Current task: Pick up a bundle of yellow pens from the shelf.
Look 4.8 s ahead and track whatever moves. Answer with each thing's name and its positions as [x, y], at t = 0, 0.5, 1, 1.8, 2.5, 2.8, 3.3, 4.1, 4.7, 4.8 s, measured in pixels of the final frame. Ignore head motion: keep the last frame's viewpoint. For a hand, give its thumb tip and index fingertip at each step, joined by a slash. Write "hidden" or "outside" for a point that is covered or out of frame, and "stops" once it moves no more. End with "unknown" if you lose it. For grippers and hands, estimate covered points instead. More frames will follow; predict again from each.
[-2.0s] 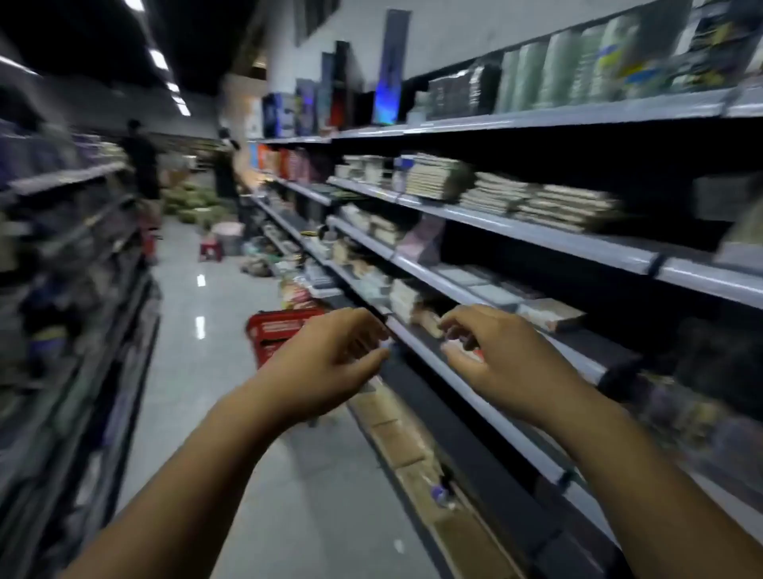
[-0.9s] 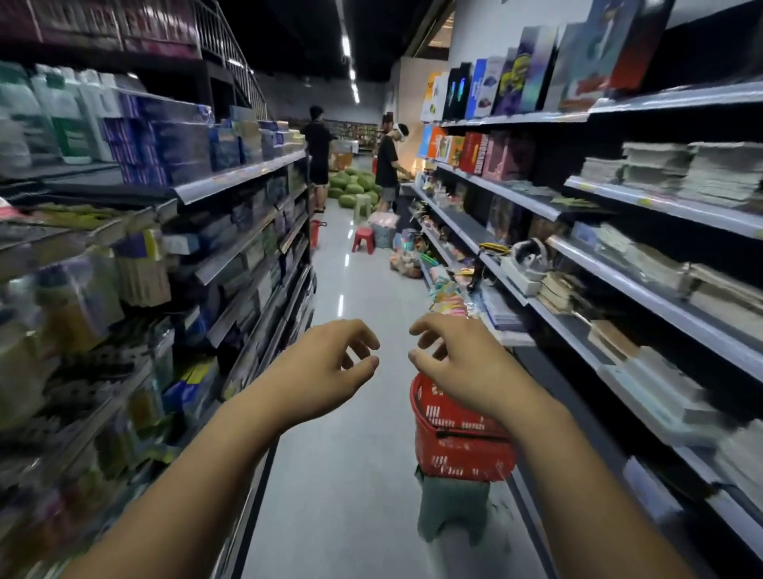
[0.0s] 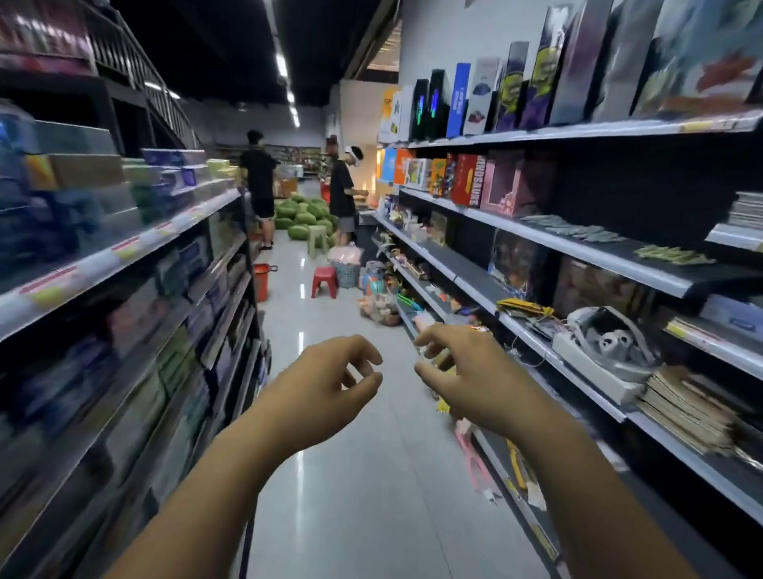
bundle of yellow pens: [670, 254] [670, 254] [670, 254] [670, 254] [670, 254] [656, 260] [648, 255] [649, 254] [650, 249] [648, 245]
left hand: [381, 372]/[383, 362] [409, 241]/[410, 239] [462, 215]/[465, 214] [595, 227]/[599, 226] [647, 245]/[665, 247] [644, 245]/[654, 246] [646, 244]/[648, 241] [651, 249]/[656, 241] [640, 252]/[653, 241] [643, 246]/[653, 237]
right hand: [413, 363]/[411, 345] [419, 240]/[420, 234] [473, 219]/[476, 214] [611, 232]/[615, 228] [681, 243]/[673, 244] [682, 248]/[667, 251] [666, 245]/[671, 253] [659, 249]/[656, 253] [677, 237]/[663, 238] [677, 228]/[664, 228]

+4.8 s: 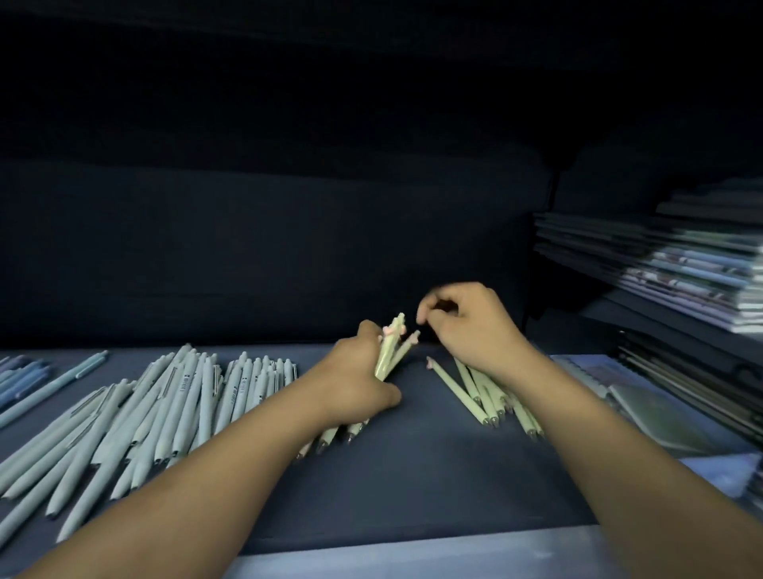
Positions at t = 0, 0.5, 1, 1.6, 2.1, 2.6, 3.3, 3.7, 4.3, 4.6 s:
bundle of yellow pens: [379, 368] [333, 300] [346, 296] [373, 320] [403, 346] [403, 341] [406, 337] [399, 328] [401, 313] [442, 309]
left hand: [396, 387]/[384, 348] [352, 296]/[356, 313] [373, 294]/[384, 293] [413, 329]/[409, 323] [435, 355]/[435, 347] [438, 367]/[437, 354] [448, 382]/[440, 365] [427, 364]/[423, 362] [431, 349]/[414, 352] [484, 367]/[451, 361]
right hand: [439, 317]/[420, 327] [361, 285]/[346, 311] [341, 384]/[347, 369] [378, 283]/[370, 274] [372, 311]/[372, 281] [365, 322]/[373, 319] [364, 310]/[370, 294] [376, 281]/[380, 295] [388, 275]/[397, 273] [572, 377]/[571, 355]

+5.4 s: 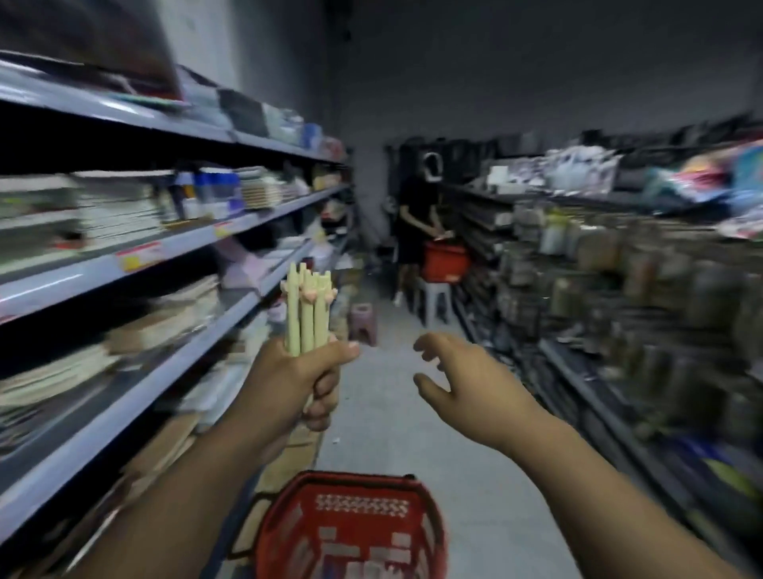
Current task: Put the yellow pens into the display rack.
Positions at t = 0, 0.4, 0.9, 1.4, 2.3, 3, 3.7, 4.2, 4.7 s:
bundle of yellow pens: [308, 320] [481, 274] [465, 249] [439, 226] [382, 217] [358, 221] [328, 231] [320, 239] [319, 239]
yellow pen: hidden hidden hidden hidden hidden hidden [333, 232] [320, 234] [316, 239]
left hand: [356, 347]/[324, 364] [514, 288]/[497, 294] [485, 248]/[472, 258] [451, 228]/[445, 234] [388, 212]/[385, 220] [363, 219]/[362, 224] [331, 229]/[333, 233] [322, 237]/[324, 241] [319, 236]/[321, 241]
right hand: [413, 371]/[414, 342] [553, 301]/[549, 285] [490, 264]/[487, 255] [458, 232]/[456, 227] [391, 218]/[389, 217] [359, 218]/[359, 220] [329, 227]/[329, 229] [319, 231]/[319, 233] [314, 239]/[319, 237]

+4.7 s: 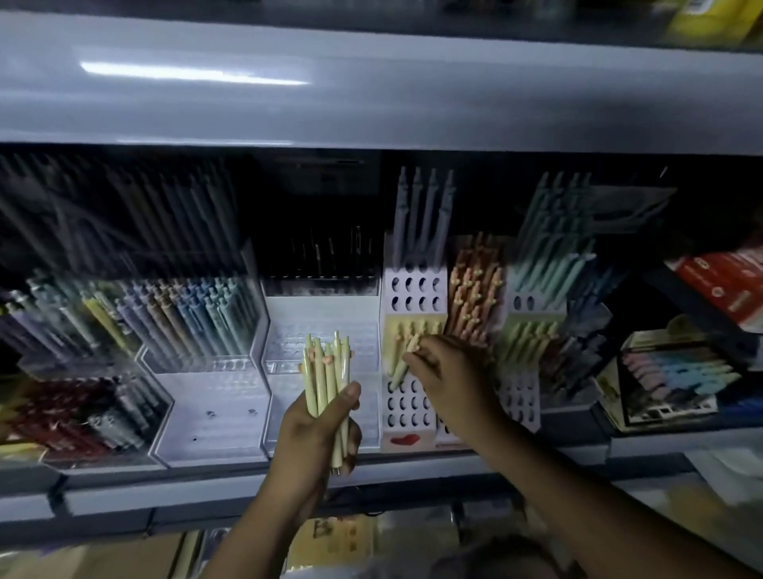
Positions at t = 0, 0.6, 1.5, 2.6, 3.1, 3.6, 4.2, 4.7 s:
bundle of yellow pens: [327, 392] [326, 395] [332, 406] [310, 409] [313, 414] [326, 419] [328, 425] [317, 418]
yellow pen: hidden hidden [356, 414] [409, 365] [404, 370] hidden hidden hidden
yellow pen: hidden hidden hidden hidden hidden [359, 420] [440, 362] [420, 366]
left hand: [355, 384]/[350, 404] [354, 392]/[353, 408] [360, 404]/[369, 418] [337, 397]/[351, 421] [341, 405]/[351, 425] [361, 415]/[374, 434] [354, 420]/[367, 425] [338, 411]/[356, 415]
right hand: [408, 353]/[427, 371] [389, 361]/[394, 370] [379, 380]/[370, 388] [416, 357]/[414, 362] [409, 366]/[407, 367] [371, 391]/[366, 396] [456, 351]/[449, 358] [427, 358]/[426, 352]

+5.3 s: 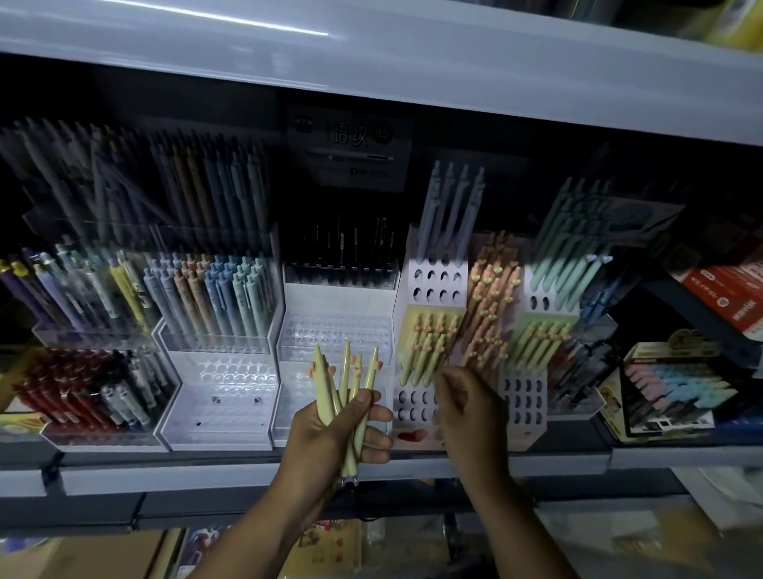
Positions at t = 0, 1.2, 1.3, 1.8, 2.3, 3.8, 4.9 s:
bundle of yellow pens: [340, 399] [341, 404] [339, 404] [336, 404] [337, 398] [325, 387] [335, 390]
left hand: [364, 394]/[379, 400] [373, 411]/[378, 420] [365, 403]/[375, 415] [354, 408]/[370, 405] [361, 399]/[375, 394] [345, 381]/[362, 379] [354, 386]/[370, 381]
right hand: [437, 379]/[433, 378] [465, 351]/[460, 356] [462, 351]/[459, 354] [451, 355]/[448, 354] [446, 370]/[441, 377] [416, 378]/[416, 371] [383, 379]/[385, 382]

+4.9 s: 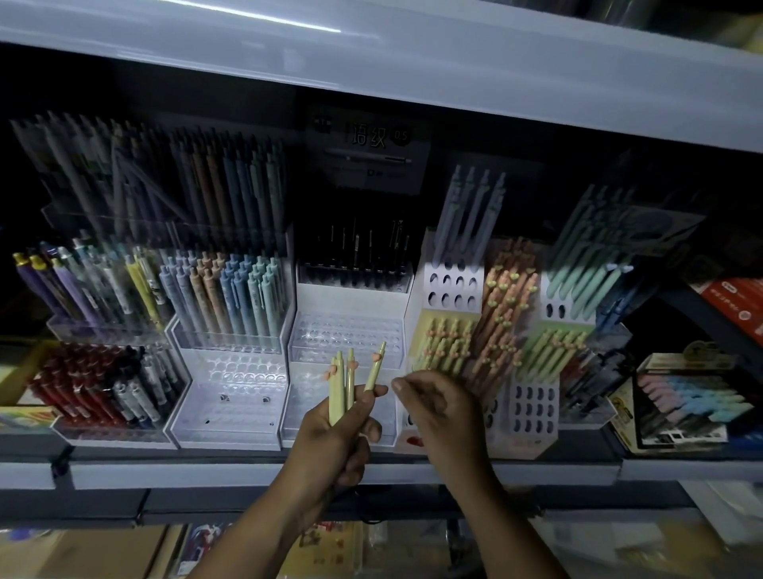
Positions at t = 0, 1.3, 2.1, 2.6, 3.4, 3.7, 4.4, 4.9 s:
bundle of yellow pens: [348, 394] [339, 392] [361, 401] [369, 393] [353, 399] [350, 399] [355, 388] [366, 384]
yellow pen: [374, 372] [448, 372] [431, 384] hidden hidden hidden hidden hidden
yellow pen: hidden hidden hidden hidden [458, 369] [458, 377] [445, 382] [442, 382]
left hand: [368, 390]/[384, 385] [369, 410]/[350, 424] [378, 407]/[399, 402] [386, 402]/[404, 403] [371, 406]/[389, 414] [372, 410]/[382, 414] [370, 399]/[369, 413] [377, 394]/[392, 407]
right hand: [396, 383]/[398, 386] [459, 365]/[458, 372] [430, 378]/[432, 386] [419, 384]/[415, 392] [480, 358]/[475, 377] [466, 374]/[465, 391] [445, 384]/[444, 392] [443, 393]/[443, 401]

